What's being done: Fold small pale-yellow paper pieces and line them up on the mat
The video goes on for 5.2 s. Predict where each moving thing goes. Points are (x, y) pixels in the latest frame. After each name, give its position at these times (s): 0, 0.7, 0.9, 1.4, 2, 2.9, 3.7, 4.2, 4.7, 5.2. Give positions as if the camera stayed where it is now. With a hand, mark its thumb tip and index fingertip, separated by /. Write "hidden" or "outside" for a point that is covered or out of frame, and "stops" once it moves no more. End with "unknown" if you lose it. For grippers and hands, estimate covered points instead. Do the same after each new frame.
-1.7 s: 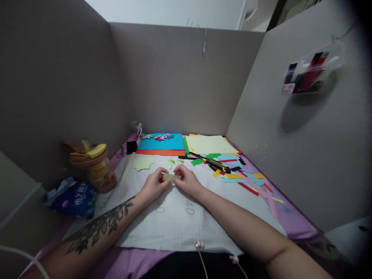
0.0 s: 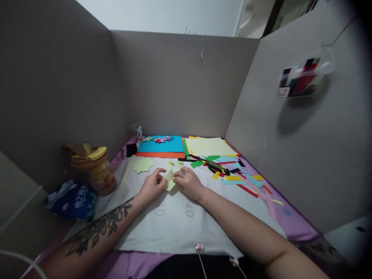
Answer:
left hand: (165, 180)/(166, 173) (167, 189)/(175, 190) (167, 190)/(175, 191) (167, 189)/(176, 190) (167, 191)/(173, 191) (167, 191)/(175, 189) (167, 191)/(174, 190) (164, 187)/(172, 187) (168, 187)/(169, 188) (169, 182)/(168, 185)
right hand: (177, 181)/(173, 184) (184, 182)/(179, 188) (184, 182)/(178, 187) (180, 183)/(178, 186) (177, 180)/(176, 181) (176, 180)/(177, 182) (180, 175)/(179, 172) (180, 186)/(174, 189) (181, 189)/(171, 189) (182, 190)/(173, 192)

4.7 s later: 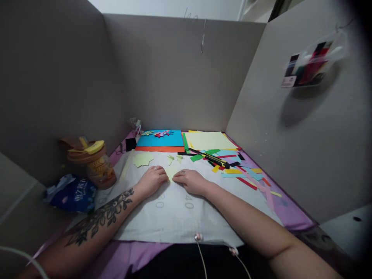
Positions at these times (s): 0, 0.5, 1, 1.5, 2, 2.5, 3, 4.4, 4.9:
pale-yellow folded paper piece: (171, 174) (172, 174) (172, 174) (172, 173) (167, 171) (169, 174) (179, 182) (174, 177) (173, 176)
left hand: (168, 180)/(169, 182) (168, 175)/(167, 179) (168, 175)/(166, 178) (168, 174)/(166, 176) (163, 167)/(166, 169) (164, 171)/(166, 171) (174, 175)/(172, 174) (167, 187)/(176, 189) unknown
right hand: (181, 182)/(171, 182) (182, 183)/(172, 186) (180, 182)/(171, 183) (177, 183)/(169, 182) (167, 185)/(162, 175) (182, 181)/(175, 182) (178, 173)/(176, 165) (178, 178)/(178, 180) (178, 174)/(178, 175)

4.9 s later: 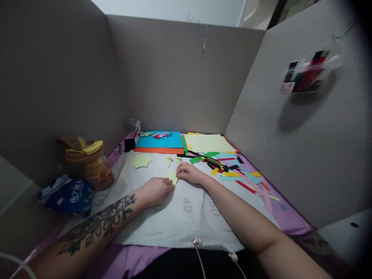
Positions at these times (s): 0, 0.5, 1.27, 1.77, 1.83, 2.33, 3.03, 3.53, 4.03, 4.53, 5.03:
right hand: (177, 176)/(177, 177) (175, 175)/(175, 175) (174, 174)/(175, 175) (174, 174)/(174, 174) (174, 174)/(175, 173) (179, 165)/(180, 164) (184, 180)/(175, 182) (183, 180)/(175, 182) (177, 184)/(169, 184) (177, 185)/(170, 185) (177, 188)/(171, 189)

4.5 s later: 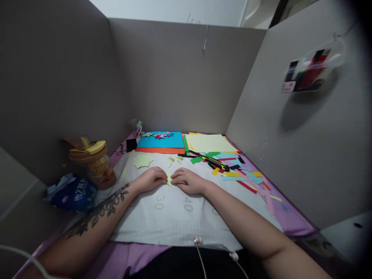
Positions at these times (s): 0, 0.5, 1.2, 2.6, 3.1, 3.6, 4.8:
pale-yellow folded paper piece: (169, 179) (170, 179) (170, 178) (171, 180) (169, 179) (160, 173) (165, 171)
left hand: (167, 181)/(168, 182) (168, 177)/(167, 179) (168, 178)/(167, 180) (168, 178)/(166, 180) (166, 177)/(166, 175) (157, 167)/(158, 167) (169, 175)/(166, 163)
right hand: (178, 185)/(171, 184) (177, 188)/(171, 188) (180, 188)/(171, 186) (181, 189)/(173, 188) (179, 190)/(172, 187) (162, 185)/(157, 179) (173, 174)/(174, 177)

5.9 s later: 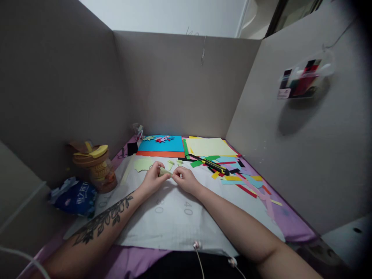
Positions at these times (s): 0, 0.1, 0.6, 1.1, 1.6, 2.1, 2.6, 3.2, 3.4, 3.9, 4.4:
left hand: (169, 175)/(165, 168) (165, 172)/(161, 166) (167, 173)/(164, 171) (163, 177)/(167, 179) (169, 174)/(167, 175) (175, 178)/(169, 170) (169, 173)/(163, 166) (172, 177)/(168, 168) (172, 177)/(168, 169) (168, 173)/(166, 167) (171, 175)/(167, 167)
right hand: (174, 175)/(175, 179) (177, 173)/(178, 177) (177, 174)/(173, 172) (175, 177)/(174, 175) (174, 175)/(176, 175) (174, 176)/(178, 171) (182, 168)/(185, 164) (176, 175)/(173, 175) (177, 173)/(175, 174) (175, 175)/(178, 172) (172, 178)/(173, 171)

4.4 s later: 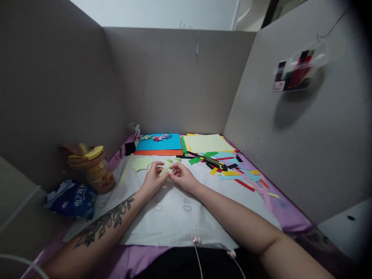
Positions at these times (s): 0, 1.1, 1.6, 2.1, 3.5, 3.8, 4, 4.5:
pale-yellow folded paper piece: (164, 170) (175, 173) (175, 170) (172, 169) (174, 168) stops
left hand: (169, 174)/(164, 166) (169, 174)/(170, 173) (173, 177)/(169, 178) (170, 175)/(165, 176) (171, 176)/(170, 173) stops
right hand: (170, 177)/(170, 170) (172, 174)/(174, 172) (176, 173)/(174, 171) (173, 174)/(174, 169) (174, 174)/(175, 164) (173, 174)/(175, 164) (173, 174)/(175, 164) (173, 174)/(174, 167)

